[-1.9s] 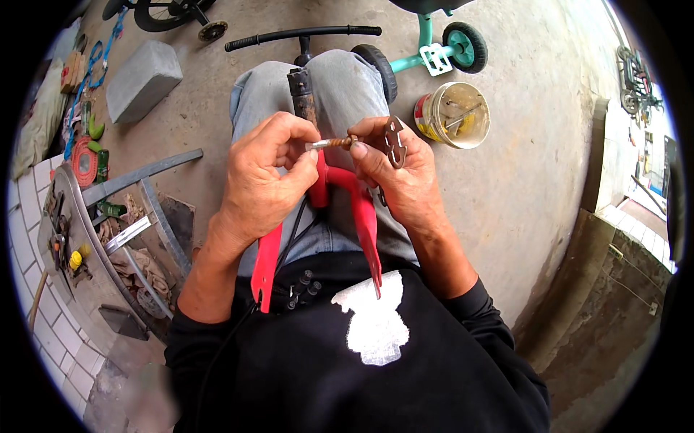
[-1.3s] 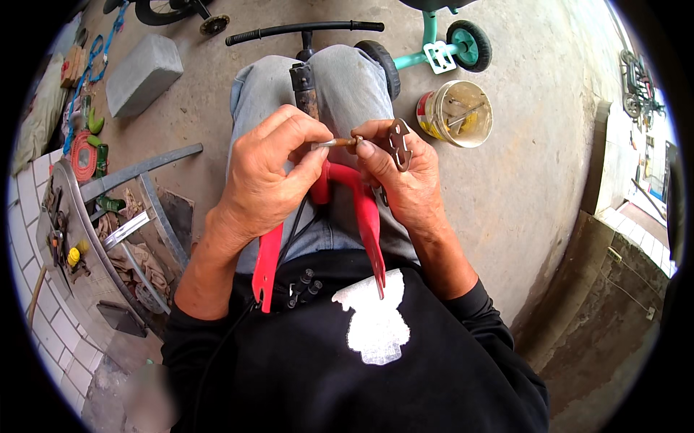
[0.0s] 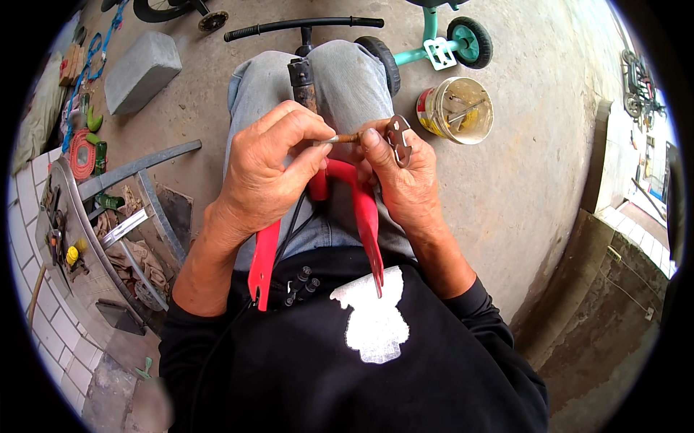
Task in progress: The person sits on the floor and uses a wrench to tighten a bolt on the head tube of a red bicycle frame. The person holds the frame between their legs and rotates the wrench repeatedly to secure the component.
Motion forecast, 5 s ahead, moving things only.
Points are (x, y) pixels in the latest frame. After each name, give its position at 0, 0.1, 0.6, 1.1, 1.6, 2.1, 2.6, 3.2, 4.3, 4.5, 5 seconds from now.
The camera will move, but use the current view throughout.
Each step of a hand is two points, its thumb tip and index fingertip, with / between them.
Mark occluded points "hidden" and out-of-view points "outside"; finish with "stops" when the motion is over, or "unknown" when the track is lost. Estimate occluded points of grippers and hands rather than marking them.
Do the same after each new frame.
right hand: (362, 136)/(353, 137) (364, 135)/(354, 133) (357, 147)/(357, 131) (356, 139)/(354, 132) (359, 137)/(355, 141) (352, 145)/(354, 143) (359, 142)/(361, 131) (351, 145)/(357, 140) (353, 146)/(360, 125) (350, 147)/(358, 118) (353, 142)/(357, 118)

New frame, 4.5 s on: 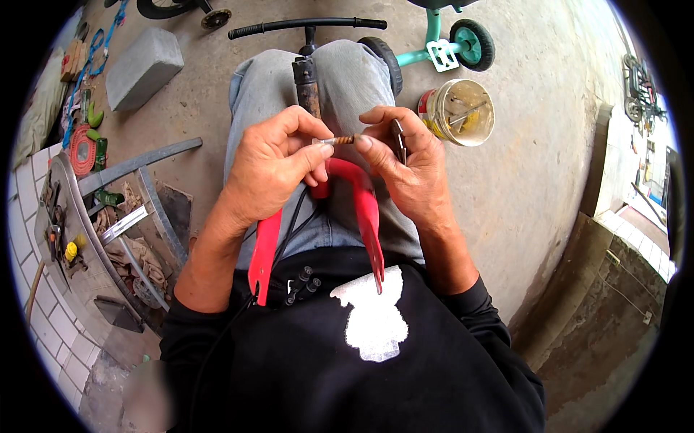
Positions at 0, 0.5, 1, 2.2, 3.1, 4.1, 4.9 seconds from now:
red bicycle frame with black handlebar: (322, 187) (322, 187) (322, 187) (322, 187) (322, 187) (322, 187) (337, 134)
flat metal multi-size wrench: (400, 146) (399, 145) (396, 140) (402, 135) (398, 137) (428, 133) (401, 146)
rusty bolt with nut: (338, 141) (337, 141) (334, 140) (328, 138) (209, 107) (412, 87) (401, 119)
left hand: (326, 147)/(327, 138) (325, 149)/(327, 140) (324, 148)/(326, 141) (318, 144)/(317, 140) (189, 115)/(200, 110) (276, 102)/(265, 79) (312, 112)/(304, 89)
right hand: (352, 147)/(360, 118) (356, 142)/(360, 118) (357, 135)/(361, 116) (374, 116)/(371, 106) (371, 134)/(372, 120) (420, 93)/(418, 96) (400, 125)/(400, 125)

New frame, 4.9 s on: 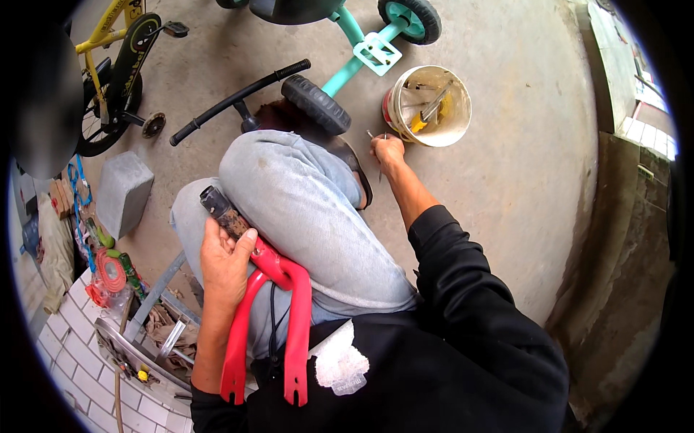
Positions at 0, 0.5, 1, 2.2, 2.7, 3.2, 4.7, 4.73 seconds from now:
red bicycle frame with black handlebar: (271, 263) (271, 261) (268, 260) (184, 331) (182, 350) (186, 349) (202, 330) (199, 325)
flat metal multi-size wrench: (382, 165) (377, 94) hidden (343, 198) (293, 252) (262, 253) (323, 116) (326, 111)
rusty bolt with nut: (371, 135) (364, 79) hidden hidden hidden hidden hidden hidden
left hand: (251, 230)/(236, 205) (250, 228)/(239, 204) (252, 227)/(239, 207) (192, 294)/(180, 275) (203, 327)/(183, 316) (205, 315)/(194, 321) (201, 354)/(193, 327) (196, 349)/(189, 323)
right hand: (372, 143)/(372, 142) (364, 93)/(366, 91) (372, 67)/(382, 69) (331, 131)/(319, 124) (270, 260)/(262, 238) (209, 233)/(222, 230) (284, 62)/(291, 65) (292, 55)/(294, 59)

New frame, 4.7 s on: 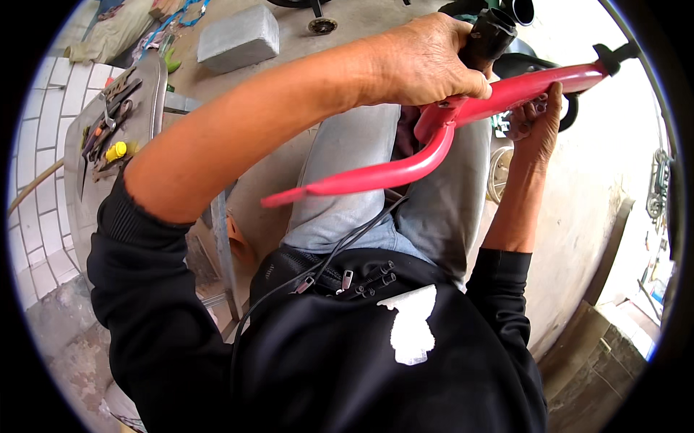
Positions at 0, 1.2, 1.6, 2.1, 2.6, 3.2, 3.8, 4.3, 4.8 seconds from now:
red bicycle frame with black handlebar: (499, 97) (433, 150) (449, 159) (452, 159) (456, 158) (452, 157) (465, 155) (404, 159) (398, 158)
flat metal multi-size wrench: (536, 108) (437, 192) (424, 204) (413, 153) (412, 149) (418, 145) (422, 137) (434, 137) (435, 136)
left hand: (488, 100)/(478, 92) (365, 122)/(355, 126) (380, 131)/(375, 129) (383, 130)/(373, 121) (387, 130)/(376, 123) (389, 127)/(384, 126) (397, 123)/(381, 129) stops
right hand: (554, 84)/(537, 84) (426, 183)/(413, 182) (415, 216)/(402, 203) (417, 164)/(386, 150) (416, 165)/(390, 147) (423, 180)/(418, 174) (431, 174)/(421, 159) (444, 174)/(426, 159) (442, 174)/(419, 164)

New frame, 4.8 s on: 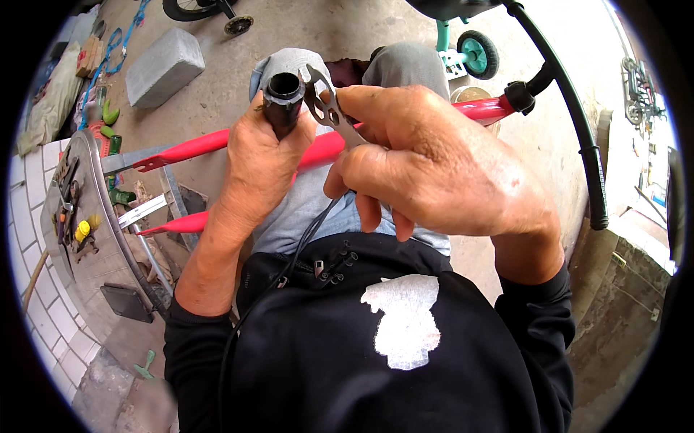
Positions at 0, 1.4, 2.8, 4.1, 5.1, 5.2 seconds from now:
red bicycle frame with black handlebar: (325, 147) (335, 146) (384, 128) (436, 117) (315, 150) (314, 151)
flat metal multi-size wrench: (338, 121) (349, 123) (317, 108) (337, 113) (341, 108) (338, 105)
left hand: (310, 108)/(304, 118) (297, 124)/(291, 121) (303, 116)/(294, 113) (303, 126)/(293, 116) (246, 94)/(294, 99) (246, 93)/(292, 99)
right hand: (354, 166)/(333, 157) (363, 155)/(356, 118) (342, 180)/(331, 120) (355, 135)/(333, 120) (356, 127)/(336, 119) (356, 124)/(334, 118)

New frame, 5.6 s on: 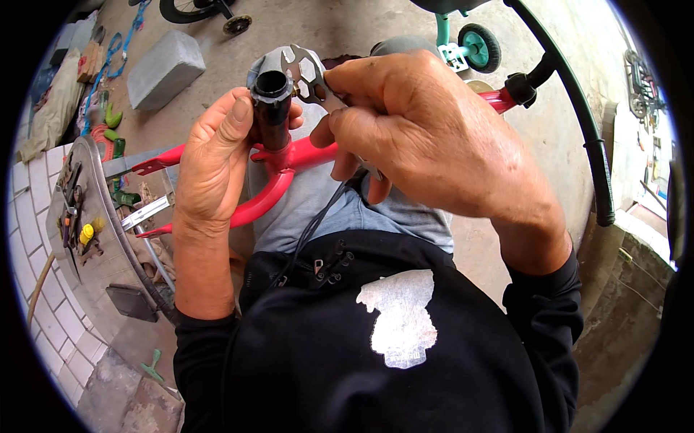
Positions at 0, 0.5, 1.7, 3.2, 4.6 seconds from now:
red bicycle frame with black handlebar: (306, 153) (315, 148) (313, 148) (377, 123) (404, 101)
flat metal multi-size wrench: (326, 97) (330, 94) (339, 108) (307, 126) (346, 99)
left hand: (237, 96)/(279, 95) (237, 98)/(280, 96) (235, 95)/(279, 96) (229, 93)/(273, 96) (243, 74)/(286, 91)
right hand: (350, 118)/(330, 116) (353, 109)/(329, 99) (375, 134)/(354, 117) (315, 160)/(311, 145) (368, 134)/(365, 109)

